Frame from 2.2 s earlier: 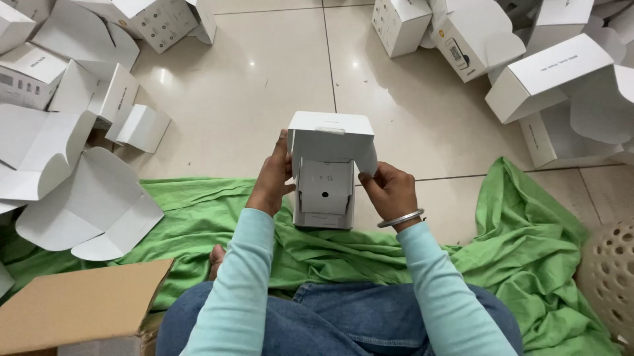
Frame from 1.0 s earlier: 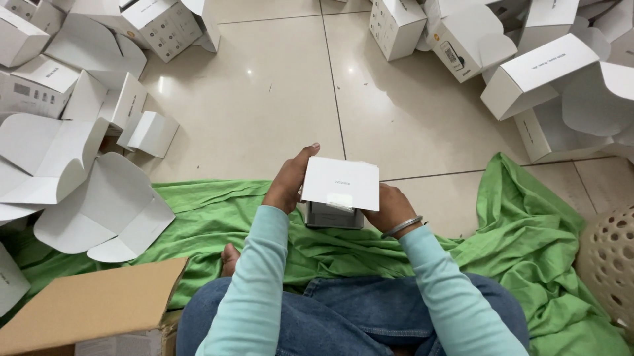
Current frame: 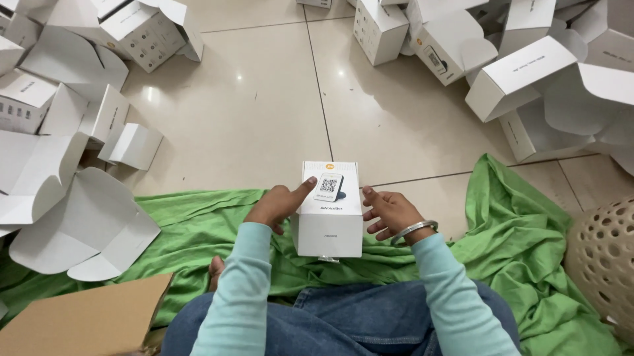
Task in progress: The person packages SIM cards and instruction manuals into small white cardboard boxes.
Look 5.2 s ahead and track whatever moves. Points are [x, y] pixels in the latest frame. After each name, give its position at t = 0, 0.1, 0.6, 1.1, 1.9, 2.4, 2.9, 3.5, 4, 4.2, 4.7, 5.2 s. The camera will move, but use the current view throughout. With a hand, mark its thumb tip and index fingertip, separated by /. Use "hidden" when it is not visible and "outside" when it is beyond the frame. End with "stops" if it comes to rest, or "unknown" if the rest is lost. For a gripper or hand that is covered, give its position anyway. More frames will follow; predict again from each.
white product box with QR picture: [330, 208] [332, 204] [337, 197] [343, 198] [348, 170] [352, 163] [341, 185] [334, 167] [301, 161] outside stops
left hand: [314, 179]/[293, 205] [324, 181]/[308, 204] [327, 186]/[320, 204] [334, 193]/[315, 215] [326, 180]/[324, 194] [313, 174]/[322, 167] [327, 199]/[318, 195] [324, 209]/[322, 177] [297, 191]/[290, 162] [252, 94]/[219, 68] [281, 145]/[281, 116] [285, 181]/[283, 182]
right hand: [366, 187]/[366, 207] [362, 189]/[362, 209] [367, 190]/[367, 204] [364, 201]/[379, 211] [374, 182]/[371, 184] [395, 172]/[380, 176] [373, 186]/[366, 196] [327, 214]/[327, 177] [298, 190]/[295, 161] [280, 87]/[313, 49] [294, 146]/[300, 96] [295, 199]/[289, 144]

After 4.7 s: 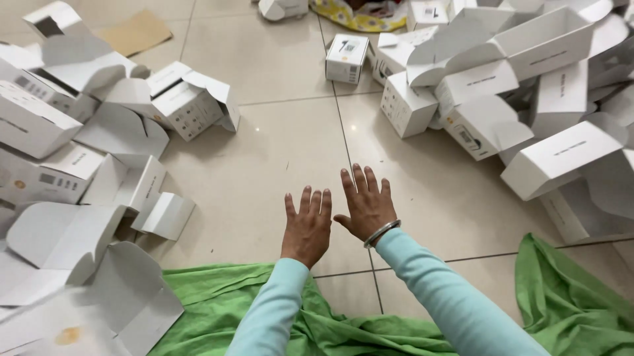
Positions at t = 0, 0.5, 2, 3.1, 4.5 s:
white product box with open lid: [567, 160] [567, 160] [568, 204] [356, 273] [346, 279]
left hand: [323, 218]/[325, 190] [347, 284]/[343, 283] [509, 297]/[489, 248] [361, 352]/outside [346, 302]/[325, 266]
right hand: [336, 219]/[345, 170] [354, 302]/[354, 244] [518, 222]/[525, 217] [399, 350]/[385, 338] [413, 297]/[411, 279]

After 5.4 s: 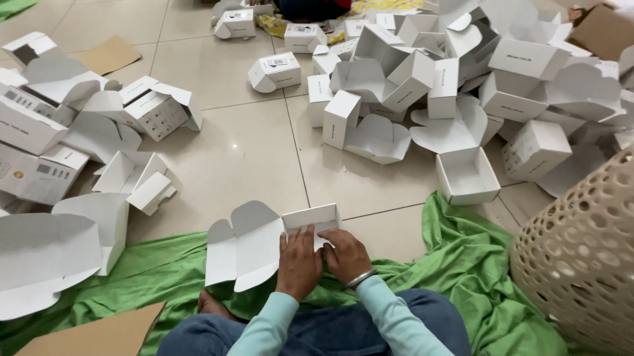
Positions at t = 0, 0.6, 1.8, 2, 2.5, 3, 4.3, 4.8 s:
left hand: [319, 251]/[310, 225] [145, 291]/[158, 292] outside outside outside outside outside outside
right hand: [327, 245]/[321, 234] [177, 279]/[176, 280] outside outside outside outside outside outside

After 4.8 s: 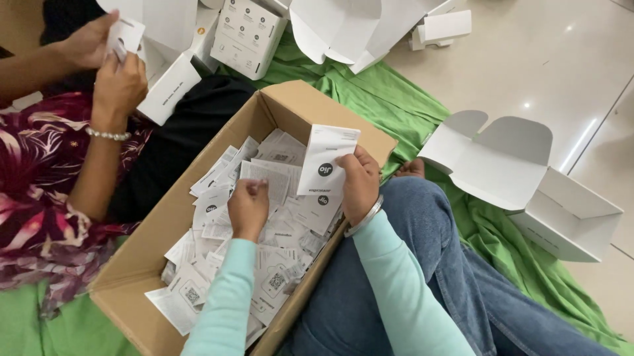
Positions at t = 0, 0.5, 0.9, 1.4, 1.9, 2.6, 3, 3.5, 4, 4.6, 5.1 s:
bunch of Jio manuals and cards: [327, 161] [325, 159] [317, 169] [330, 163] [327, 162] [304, 172] [306, 190] [298, 197] [299, 190] [299, 190] [358, 158]
left hand: [267, 181]/[257, 185] [263, 201]/[267, 196] [259, 190]/[268, 181] [291, 167]/[256, 169] [263, 194]/[268, 185] [298, 172]/[304, 163] [267, 211]/[266, 206] [298, 235]/[252, 190] [289, 235]/[271, 193] [277, 229]/[275, 218] [330, 168]/[331, 162]
right hand: [341, 159]/[332, 151] [339, 159]/[331, 150] [333, 165]/[322, 155] [349, 159]/[338, 152] [342, 159]/[331, 148] [312, 168]/[311, 156] [316, 185]/[318, 171] [310, 193]/[313, 178] [311, 186]/[315, 173] [310, 190]/[313, 178] [372, 160]/[368, 148]

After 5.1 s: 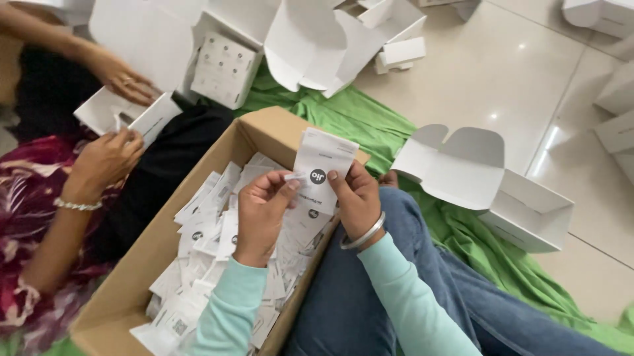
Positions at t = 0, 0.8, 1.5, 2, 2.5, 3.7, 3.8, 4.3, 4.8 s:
white product box with open lid: [497, 193] [497, 193] [496, 203] [491, 196] [483, 206] [461, 200] stops
bunch of Jio manuals and cards: [321, 172] [509, 242] [505, 218] [501, 214] [501, 214] hidden hidden hidden hidden
left hand: [295, 183]/[296, 177] [526, 236]/[529, 218] [514, 201]/[506, 187] [495, 186]/[497, 182] [480, 209]/[480, 204] unknown
right hand: [333, 173]/[328, 162] [534, 242]/[534, 230] [527, 219]/[546, 213] [512, 233]/[504, 223] [503, 248]/[491, 238] unknown

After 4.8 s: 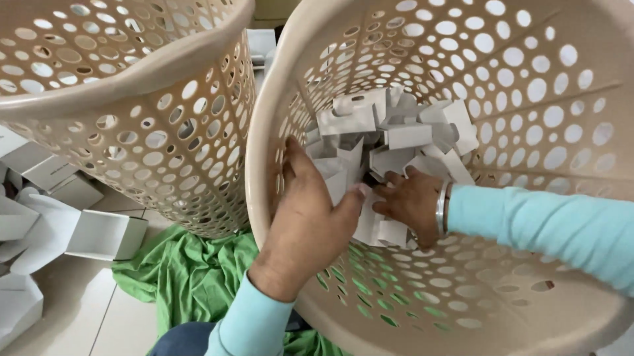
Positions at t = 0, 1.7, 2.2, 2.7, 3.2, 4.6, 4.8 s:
beige perforated plastic basket: [436, 168] [300, 180] [217, 330] hidden hidden hidden hidden
left hand: [360, 194]/[291, 141] [278, 221]/[244, 174] outside outside outside outside outside
right hand: [421, 238]/[380, 207] [3, 288]/outside outside outside outside outside outside

